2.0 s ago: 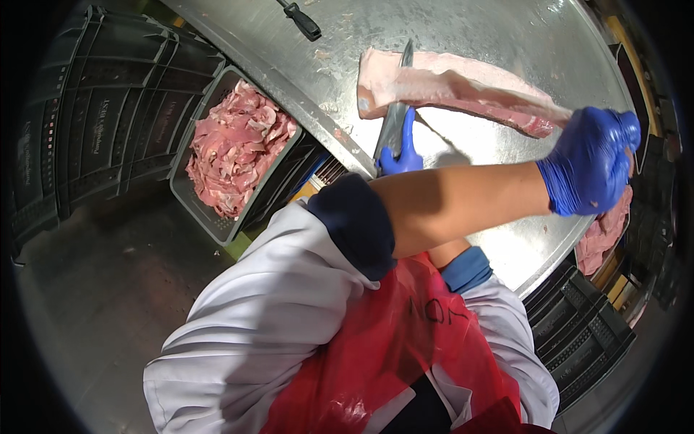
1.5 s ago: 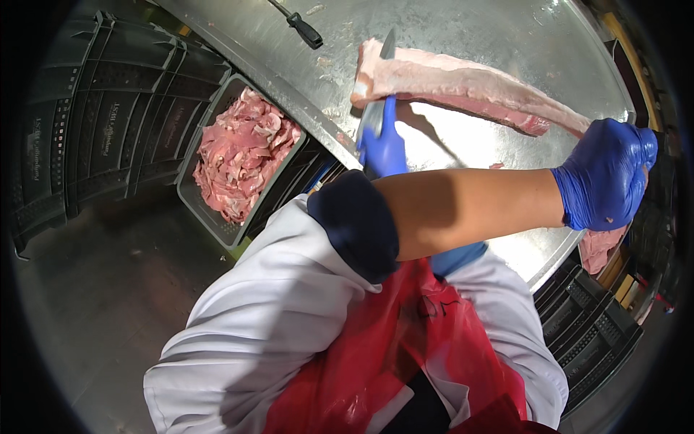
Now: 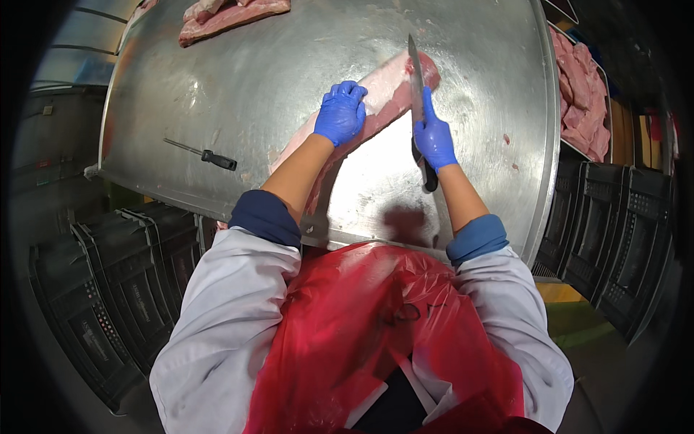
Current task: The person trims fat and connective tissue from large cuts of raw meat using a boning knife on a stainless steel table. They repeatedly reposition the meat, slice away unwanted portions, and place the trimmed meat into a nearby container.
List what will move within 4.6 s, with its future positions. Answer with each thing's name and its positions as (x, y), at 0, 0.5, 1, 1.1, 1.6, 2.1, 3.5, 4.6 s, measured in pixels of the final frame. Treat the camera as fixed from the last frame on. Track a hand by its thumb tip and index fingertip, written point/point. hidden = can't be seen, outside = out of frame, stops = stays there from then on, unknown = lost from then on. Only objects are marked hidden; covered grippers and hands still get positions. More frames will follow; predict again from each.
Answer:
black-handled knife: (419, 114) (474, 119) (421, 117) (415, 102) (404, 104) (391, 129) (341, 159) (300, 210)
long pork loin: (352, 122) (367, 111) (356, 118) (360, 117) (355, 119) (342, 118) stops
strip of pork fat: hidden hidden hidden hidden (350, 100) (346, 104) (312, 127) hidden
left hand: (360, 107)/(363, 94) (406, 70)/(394, 67) (386, 69)/(380, 75) (389, 71)/(382, 76) (395, 59)/(388, 61) (400, 51)/(399, 55) (366, 11)/(364, 16) unknown
right hand: (418, 136)/(427, 102) (465, 135)/(487, 108) (422, 121)/(418, 89) (418, 117)/(413, 84) (408, 114)/(401, 83) (390, 124)/(386, 92) (337, 152)/(335, 117) (306, 221)/(294, 184)

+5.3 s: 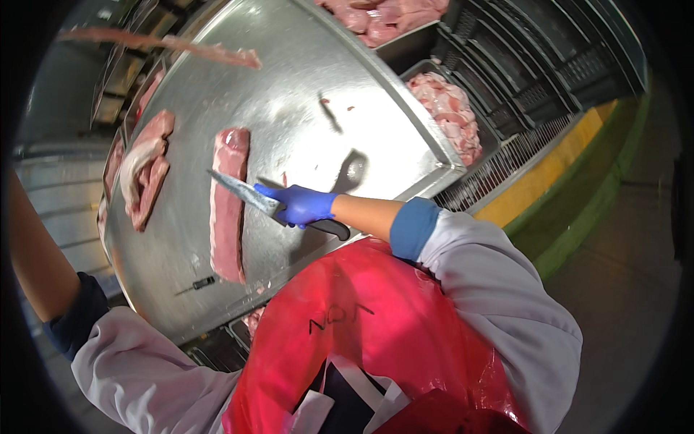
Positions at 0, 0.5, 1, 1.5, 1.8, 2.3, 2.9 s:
black-handled knife: (273, 207) (351, 192) (285, 149) (272, 164) (302, 186) (248, 145) (260, 160)
long pork loin: (228, 204) (228, 204) (236, 203) (253, 208) (251, 204) (256, 194) (241, 201)
right hand: (283, 219)/(258, 187) (327, 177)/(322, 146) (289, 158)/(282, 125) (271, 170)/(261, 143) (306, 195)/(293, 161) (250, 155)/(246, 131) (257, 166)/(247, 145)

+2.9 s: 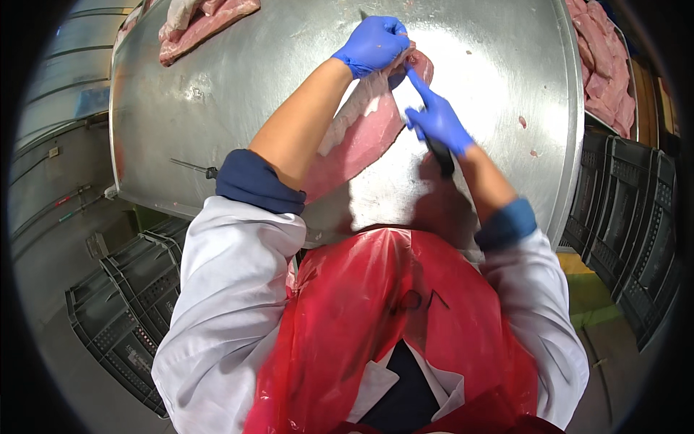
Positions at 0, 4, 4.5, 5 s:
black-handled knife: (412, 103) (488, 225) (461, 169) (439, 39)
long pork loin: (358, 132) (387, 198) (334, 122) (370, 133)
thin strip of connective tissue: (363, 95) (641, 306) hidden hidden
right hand: (408, 109)/(406, 69) (484, 240)/(499, 199) (454, 191)/(471, 148) (435, 47)/(438, 11)

